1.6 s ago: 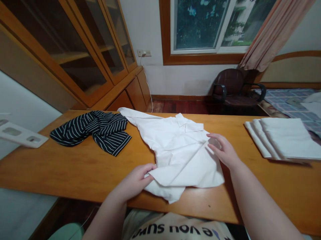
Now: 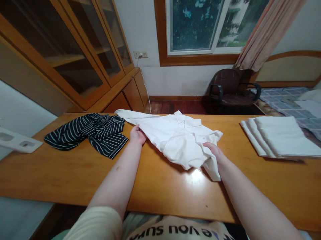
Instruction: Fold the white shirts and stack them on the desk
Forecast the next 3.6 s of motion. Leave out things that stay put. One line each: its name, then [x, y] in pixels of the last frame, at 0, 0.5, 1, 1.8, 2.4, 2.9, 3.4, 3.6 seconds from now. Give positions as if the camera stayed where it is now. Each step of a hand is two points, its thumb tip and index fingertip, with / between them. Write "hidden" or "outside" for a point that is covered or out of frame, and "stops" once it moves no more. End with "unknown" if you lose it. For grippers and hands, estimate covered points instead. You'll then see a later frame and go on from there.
white long-sleeved collared shirt: [178, 140] [180, 138] [181, 141] [181, 141] [193, 143] [192, 144] [191, 143] [191, 140]
left hand: [140, 124]/[141, 122] [143, 127]/[142, 123] [150, 136]/[148, 133] [143, 135]/[143, 130] [188, 182]/[188, 174] [158, 134]/[159, 124] [140, 132]/[142, 128] [104, 132]/[109, 125]
right hand: [202, 144]/[200, 148] [208, 141]/[206, 146] [210, 141]/[208, 143] [208, 140]/[212, 140] [186, 161]/[185, 149] [185, 155]/[187, 161] [188, 156]/[183, 149] [194, 149]/[190, 142]

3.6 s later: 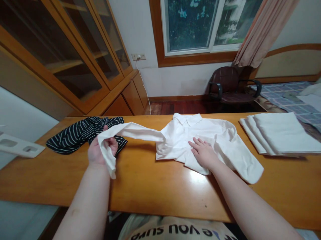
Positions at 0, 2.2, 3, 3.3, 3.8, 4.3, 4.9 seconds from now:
white long-sleeved collared shirt: [190, 140] [183, 141] [175, 133] [174, 133] [175, 134] [177, 134] [177, 136]
left hand: [103, 135]/[107, 128] [67, 138]/[79, 133] [149, 138]/[146, 130] [147, 136]/[144, 130] [176, 157]/[174, 148] [170, 149]/[170, 150] [169, 156]/[175, 155]
right hand: [193, 149]/[189, 143] [188, 157]/[190, 143] [175, 144]/[177, 135] [174, 142]/[176, 134] [206, 136]/[207, 134] [245, 137]/[245, 137] [193, 153]/[188, 154]

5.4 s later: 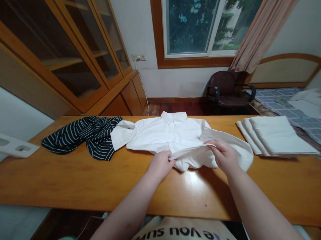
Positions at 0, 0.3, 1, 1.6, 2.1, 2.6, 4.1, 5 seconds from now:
white long-sleeved collared shirt: [180, 140] [179, 140] [178, 148] [175, 152] [174, 156] [173, 159] [176, 162] [176, 158]
left hand: [176, 160]/[173, 161] [171, 156]/[169, 155] [170, 174]/[162, 180] [146, 179]/[146, 174] [89, 190]/[93, 191] [118, 176]/[117, 179] [124, 176]/[121, 167] [197, 201]/[200, 180]
right hand: [209, 145]/[203, 146] [217, 142]/[213, 141] [236, 138]/[233, 138] [236, 138]/[234, 138] [256, 158]/[255, 158] [231, 170]/[233, 170] unknown

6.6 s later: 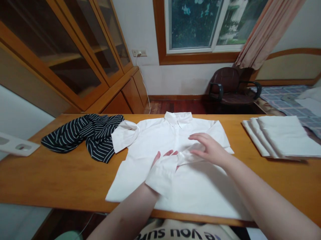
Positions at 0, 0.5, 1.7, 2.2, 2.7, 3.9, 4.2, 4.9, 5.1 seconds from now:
left hand: [161, 151]/[172, 152] [146, 155]/[148, 152] [134, 165]/[135, 162] [134, 168]/[133, 169] [137, 162]/[134, 159] [207, 121]/[205, 123] [214, 118]/[209, 120] [209, 122]/[208, 116] [202, 143]/[203, 133]
right hand: [193, 151]/[190, 139] [224, 152]/[216, 139] [226, 147]/[223, 140] [226, 149]/[223, 149] [221, 149]/[228, 155] [222, 145]/[226, 153] [221, 156]/[222, 151] [228, 150]/[222, 145] [229, 150]/[218, 139]

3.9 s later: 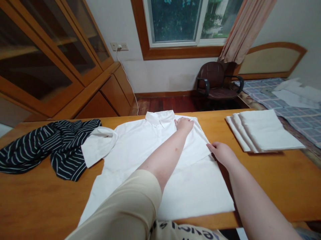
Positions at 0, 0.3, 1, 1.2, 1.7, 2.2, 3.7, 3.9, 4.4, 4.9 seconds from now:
left hand: [192, 120]/[191, 122] [199, 116]/[194, 118] [193, 121]/[192, 115] [187, 145]/[187, 134] [116, 178]/[111, 174] [102, 174]/[103, 175] [179, 189]/[182, 173] [207, 171]/[206, 156] [214, 164]/[213, 152] [213, 164]/[211, 151]
right hand: [207, 145]/[211, 153] [206, 157]/[207, 150] [213, 149]/[206, 144] [214, 149]/[203, 139] [213, 148]/[203, 141] [212, 149]/[203, 139] [200, 133]/[203, 135] [197, 127]/[201, 130] [193, 119]/[197, 122] unknown

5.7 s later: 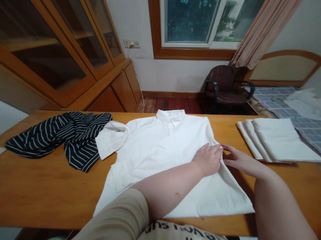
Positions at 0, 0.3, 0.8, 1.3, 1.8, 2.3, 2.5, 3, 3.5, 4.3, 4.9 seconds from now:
left hand: [219, 159]/[224, 149] [210, 151]/[214, 141] [213, 149]/[212, 139] [219, 154]/[215, 140] [217, 159]/[217, 148] [212, 121]/[205, 119] [212, 116]/[205, 119] [202, 118]/[201, 118] [205, 123]/[205, 120] [200, 125]/[199, 117] [130, 162]/[128, 158]
right hand: [224, 160]/[219, 146] [217, 153]/[218, 142] [219, 149]/[217, 141] [222, 150]/[219, 144] [218, 149]/[219, 152] [218, 143]/[219, 150] [217, 142]/[219, 151] [216, 143]/[219, 152] [213, 146]/[213, 140] [210, 130]/[204, 129] [205, 136]/[204, 129]

